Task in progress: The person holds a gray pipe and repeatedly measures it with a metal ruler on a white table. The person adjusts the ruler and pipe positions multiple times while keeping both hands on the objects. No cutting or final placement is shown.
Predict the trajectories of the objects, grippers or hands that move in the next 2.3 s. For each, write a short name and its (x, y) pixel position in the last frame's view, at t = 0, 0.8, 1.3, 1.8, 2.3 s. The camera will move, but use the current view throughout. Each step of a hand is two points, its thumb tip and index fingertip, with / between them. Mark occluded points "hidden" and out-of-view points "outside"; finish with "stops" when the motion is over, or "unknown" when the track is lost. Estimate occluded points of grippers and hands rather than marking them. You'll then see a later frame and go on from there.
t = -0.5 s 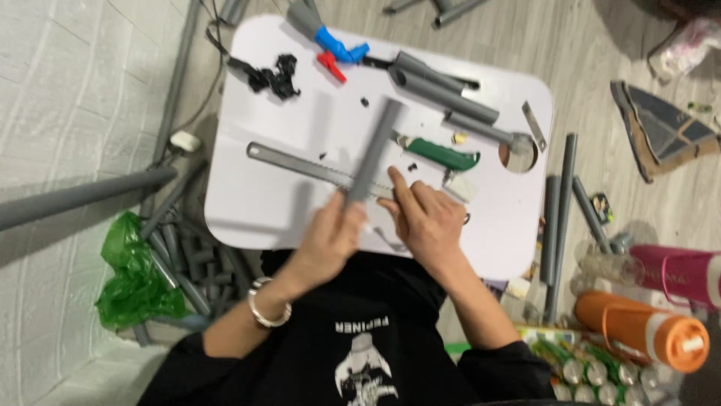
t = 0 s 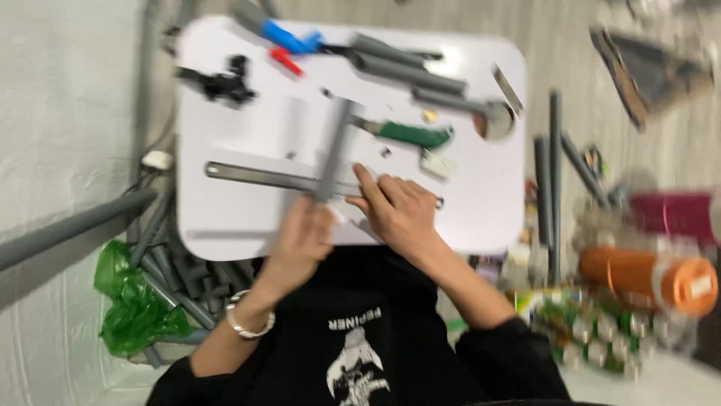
gray plastic pipe: (335, 156) (304, 145) (321, 149) (291, 149) (296, 159)
long metal ruler: (322, 186) (361, 179) (352, 182) (344, 179) (343, 190)
left hand: (319, 212)/(329, 224) (304, 183)/(313, 190) (327, 188)/(327, 193) (294, 188)/(309, 183) (297, 202)/(309, 207)
right hand: (349, 194)/(354, 169) (375, 188)/(390, 159) (362, 187)/(384, 165) (361, 190)/(372, 161) (363, 202)/(370, 174)

